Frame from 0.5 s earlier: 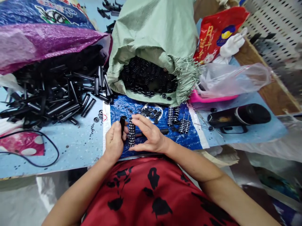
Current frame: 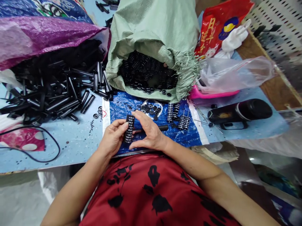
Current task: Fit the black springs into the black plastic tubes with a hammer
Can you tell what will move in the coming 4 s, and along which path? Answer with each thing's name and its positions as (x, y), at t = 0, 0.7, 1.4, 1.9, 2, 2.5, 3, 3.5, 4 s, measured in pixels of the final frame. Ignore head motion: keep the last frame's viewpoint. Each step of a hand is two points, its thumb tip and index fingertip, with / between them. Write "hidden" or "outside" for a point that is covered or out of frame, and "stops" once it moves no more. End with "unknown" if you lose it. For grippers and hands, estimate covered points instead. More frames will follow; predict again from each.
small hammer with black grip: (139, 131) (132, 129) (134, 134) stops
black plastic tube: (128, 127) (110, 132) hidden hidden hidden hidden hidden hidden hidden
black plastic tube: hidden hidden hidden (90, 105) (93, 118) (106, 120) (123, 119) (120, 123) (126, 125)
black ribbed spring: hidden hidden hidden hidden hidden (145, 102) (137, 113) (129, 122) (127, 129)
left hand: (128, 124)/(126, 122) (119, 132)/(112, 129) (91, 115)/(89, 115) (95, 108)/(91, 113) (96, 112)/(91, 113) (112, 115)/(108, 116) (134, 120)/(129, 118) (121, 117)/(126, 123) (128, 122)/(127, 120)
right hand: (131, 147)/(131, 119) (139, 134)/(134, 128) (132, 137)/(132, 130) (149, 80)/(146, 81) (146, 78)/(146, 81) (142, 88)/(138, 95) (139, 101)/(129, 107) (128, 140)/(129, 109) (127, 145)/(126, 117)

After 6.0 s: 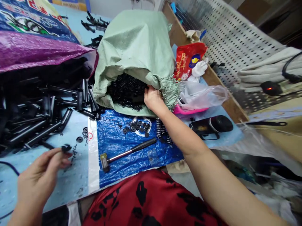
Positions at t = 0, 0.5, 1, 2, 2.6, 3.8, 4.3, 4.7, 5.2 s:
small hammer with black grip: (128, 153) (128, 153) (128, 153) (128, 153) (128, 153) (122, 165) (122, 155) (126, 151) (126, 151)
black plastic tube: hidden (75, 150) (91, 153) (113, 145) (115, 151) (99, 153) hidden hidden hidden
black ribbed spring: hidden hidden (136, 129) (120, 156) (117, 156) hidden hidden hidden hidden
black plastic tube: hidden hidden hidden hidden hidden hidden hidden (61, 138) (80, 145)
right hand: (145, 89)/(147, 86) (143, 91)/(146, 88) (137, 115)/(129, 122) (120, 171)/(120, 140) (117, 169)/(120, 143) (125, 168)/(122, 162) (123, 153)/(123, 147) (146, 99)/(145, 97) (142, 90)/(136, 87)

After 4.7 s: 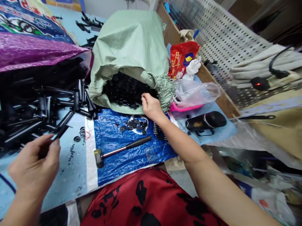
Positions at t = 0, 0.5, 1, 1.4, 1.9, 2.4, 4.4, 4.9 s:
black plastic tube: (56, 138) (75, 144) (101, 148) (108, 142) (107, 149) (99, 146) hidden hidden
black ribbed spring: hidden hidden (128, 134) (115, 135) (110, 155) (103, 144) hidden hidden
black plastic tube: hidden hidden hidden hidden hidden hidden (43, 146) (99, 148)
left hand: (61, 140)/(56, 134) (78, 144)/(74, 141) (106, 140)/(104, 143) (122, 141)/(117, 142) (105, 143)/(110, 143) (103, 148)/(99, 144) (51, 149)/(38, 147) (102, 142)/(101, 138)
right hand: (141, 96)/(140, 94) (137, 88)/(131, 85) (124, 119)/(117, 125) (117, 138)/(112, 122) (112, 174)/(110, 143) (119, 160)/(116, 144) (139, 95)/(144, 88) (133, 110)/(125, 120)

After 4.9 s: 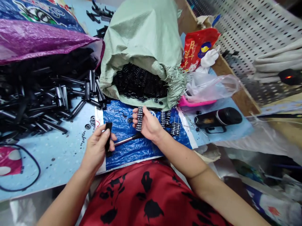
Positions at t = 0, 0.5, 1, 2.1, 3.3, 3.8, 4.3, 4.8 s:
small hammer with black grip: (129, 139) (129, 139) (129, 139) (132, 132) (129, 140) stops
black plastic tube: (108, 136) (125, 130) (119, 133) (106, 140) hidden hidden hidden hidden
black ribbed spring: (140, 119) (132, 125) (125, 140) hidden hidden hidden hidden hidden
black plastic tube: hidden hidden hidden hidden hidden (82, 132) (112, 125) (116, 132)
black ribbed spring: hidden hidden hidden hidden hidden hidden (129, 127) (138, 130)
left hand: (112, 130)/(110, 127) (136, 132)/(131, 129) (117, 128)/(122, 135) (111, 143)/(105, 140) unknown
right hand: (142, 102)/(134, 111) (137, 115)/(123, 117) (124, 155)/(129, 125) (137, 137)/(133, 134) (148, 96)/(145, 95) (145, 91)/(143, 89) (125, 131)/(124, 123) (137, 112)/(127, 121)

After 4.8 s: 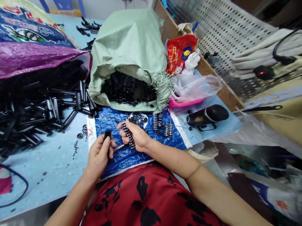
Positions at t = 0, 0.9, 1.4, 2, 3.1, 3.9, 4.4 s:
small hammer with black grip: (125, 145) (125, 145) (125, 145) (118, 146) (122, 147) stops
black plastic tube: (107, 139) (109, 142) (105, 139) (93, 152) hidden hidden hidden
black ribbed spring: (129, 136) (112, 147) (109, 139) hidden hidden hidden hidden
black plastic tube: hidden hidden hidden hidden (70, 124) (101, 145) (107, 143)
black ribbed spring: hidden hidden hidden hidden hidden (127, 133) (114, 143)
left hand: (111, 137)/(113, 140) (106, 138)/(112, 140) (108, 142)/(105, 139) (104, 149)/(97, 148) (70, 128)/(69, 127) (106, 139)/(103, 138) (118, 143)/(114, 144)
right hand: (126, 119)/(118, 127) (114, 164)/(108, 135) (119, 160)/(116, 139) (122, 149)/(119, 144) (135, 90)/(133, 90) (124, 118)/(117, 124) (116, 164)/(112, 129)

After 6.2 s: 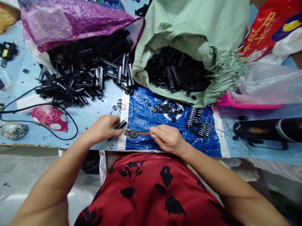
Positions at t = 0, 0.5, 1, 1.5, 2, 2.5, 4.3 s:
small hammer with black grip: (149, 133) (152, 128) stops
black plastic tube: hidden hidden (83, 71) (117, 106) (146, 113) (144, 118) hidden
black ribbed spring: hidden (173, 75) (171, 71) (162, 107) (158, 108) (150, 121) hidden
left hand: (120, 134)/(113, 131) (109, 84)/(100, 82) (90, 80)/(87, 77) (121, 107)/(116, 104) (157, 117)/(151, 115) (143, 112)/(146, 116) (92, 105)/(93, 106)
right hand: (151, 136)/(149, 130) (161, 103)/(159, 101) (170, 80)/(173, 71) (164, 92)/(152, 102) (162, 105)/(149, 99) (145, 138)/(151, 110) (145, 130)/(147, 124)

